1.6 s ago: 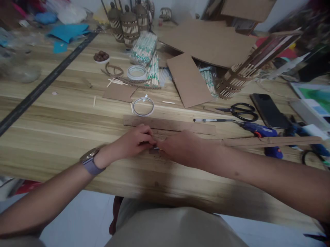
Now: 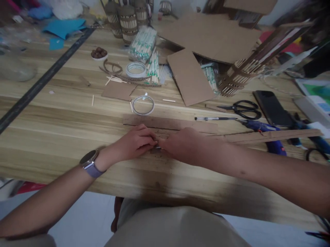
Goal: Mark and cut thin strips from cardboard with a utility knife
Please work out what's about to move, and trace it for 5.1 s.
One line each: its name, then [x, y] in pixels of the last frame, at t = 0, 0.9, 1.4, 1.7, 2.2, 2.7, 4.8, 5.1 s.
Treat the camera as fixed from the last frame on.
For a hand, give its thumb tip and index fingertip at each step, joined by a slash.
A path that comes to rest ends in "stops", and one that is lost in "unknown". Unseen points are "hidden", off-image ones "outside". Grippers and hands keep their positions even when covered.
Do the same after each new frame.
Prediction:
yellow and black utility knife: [158, 148] [163, 149] [158, 148] [161, 148] [165, 148] [169, 149] [200, 122] [189, 119]
long cardboard strip with black print: [233, 138] [233, 136] [234, 138] [232, 138] [229, 135] [231, 133] hidden [185, 139]
right hand: [170, 144]/[170, 150] [179, 144]/[175, 151] [172, 144]/[170, 150] [169, 145]/[168, 151] [170, 146]/[164, 150] [186, 144]/[178, 148] [246, 114]/[231, 124] [190, 136]/[185, 138]

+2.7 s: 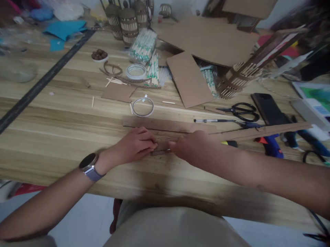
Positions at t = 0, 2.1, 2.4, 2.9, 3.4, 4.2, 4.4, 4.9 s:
yellow and black utility knife: [168, 150] [199, 125] [189, 121] stops
long cardboard strip with black print: [229, 136] hidden [184, 141] [180, 140] [176, 141] [173, 144] [177, 144] [181, 145]
right hand: [186, 146]/[177, 150] [243, 118]/[229, 127] [189, 138]/[184, 140] [184, 135]/[180, 138] [186, 142]/[179, 140] [195, 145]/[191, 140] [190, 147]/[189, 143] [189, 143]/[190, 143]

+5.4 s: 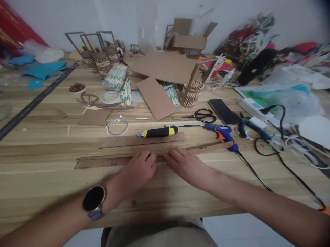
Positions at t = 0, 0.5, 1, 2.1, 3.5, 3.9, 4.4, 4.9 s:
yellow and black utility knife: [158, 132] [158, 132] [158, 132] [158, 132] [184, 135] [209, 161] [206, 164] [184, 163]
long cardboard strip with black print: [160, 158] [152, 158] [127, 163] [129, 162] [115, 160] [117, 158] [116, 155] [113, 155]
left hand: [151, 163]/[153, 163] [147, 158]/[147, 158] [158, 153]/[161, 159] [162, 163]/[169, 158] [141, 168]/[153, 163] [138, 167]/[152, 162] [150, 157]/[151, 160] [152, 155]/[156, 158]
right hand: [171, 159]/[166, 159] [176, 152]/[174, 155] [176, 154]/[174, 156] [210, 161]/[200, 158] [187, 144]/[181, 142] [216, 166]/[211, 174] [207, 171]/[203, 169] [190, 164]/[194, 165]

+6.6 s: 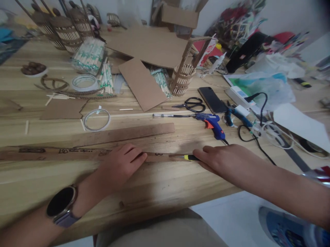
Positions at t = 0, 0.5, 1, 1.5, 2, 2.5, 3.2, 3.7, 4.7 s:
yellow and black utility knife: [192, 158] [204, 153] [217, 148] [178, 148] [167, 148] [174, 149] [179, 149] [178, 149] [199, 149]
long cardboard strip with black print: [93, 154] [97, 156] [105, 157] [102, 159] [98, 157] [99, 157] [103, 157] [105, 158] [112, 161]
left hand: [137, 159]/[144, 155] [134, 156]/[144, 155] [151, 155]/[158, 153] [134, 164]/[138, 158] [129, 158]/[138, 155] [124, 160]/[139, 155] [145, 161]/[153, 156] [162, 161]/[162, 162] [160, 160]/[164, 157]

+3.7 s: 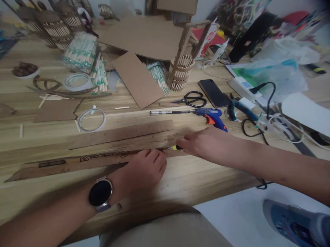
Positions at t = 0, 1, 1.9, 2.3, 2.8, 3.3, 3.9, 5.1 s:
yellow and black utility knife: [177, 147] [200, 146] [195, 150] [185, 150] [187, 150] [188, 150] [196, 149] [193, 141]
long cardboard strip with black print: [101, 160] [107, 162] [107, 159] [107, 159] [108, 158] [109, 158] [108, 159] [107, 161]
left hand: [160, 160]/[161, 162] [158, 160]/[162, 157] [156, 162]/[162, 159] [157, 163]/[164, 156] [157, 165]/[165, 156] [157, 164]/[164, 157] [157, 166]/[164, 156] [136, 169]/[147, 161]
right hand: [188, 143]/[183, 146] [202, 147]/[206, 148] [208, 146]/[204, 151] [194, 148]/[192, 150] [196, 149]/[191, 150] [193, 150]/[190, 148] [199, 150]/[194, 146] [196, 146]/[187, 140]

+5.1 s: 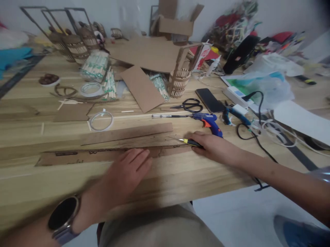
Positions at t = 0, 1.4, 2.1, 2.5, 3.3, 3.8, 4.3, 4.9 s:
yellow and black utility knife: [191, 142] [152, 141] [166, 140] [187, 132] [150, 147] [158, 146] [179, 141] [180, 146]
long cardboard strip with black print: [113, 156] [126, 149] [126, 150] [130, 151] [133, 152] [132, 153] [129, 154] [128, 156]
left hand: [139, 164]/[149, 158] [120, 153]/[124, 152] [118, 155]/[123, 152] [125, 156]/[127, 153] [127, 158]/[128, 157] [127, 158]/[128, 156] [124, 159]/[126, 157] [119, 162]/[123, 160]
right hand: [194, 146]/[185, 141] [158, 138]/[158, 140] [172, 136]/[170, 140] [183, 135]/[186, 135] [157, 145]/[156, 147] [169, 141]/[164, 146] [182, 140]/[181, 142] [179, 147]/[176, 143]

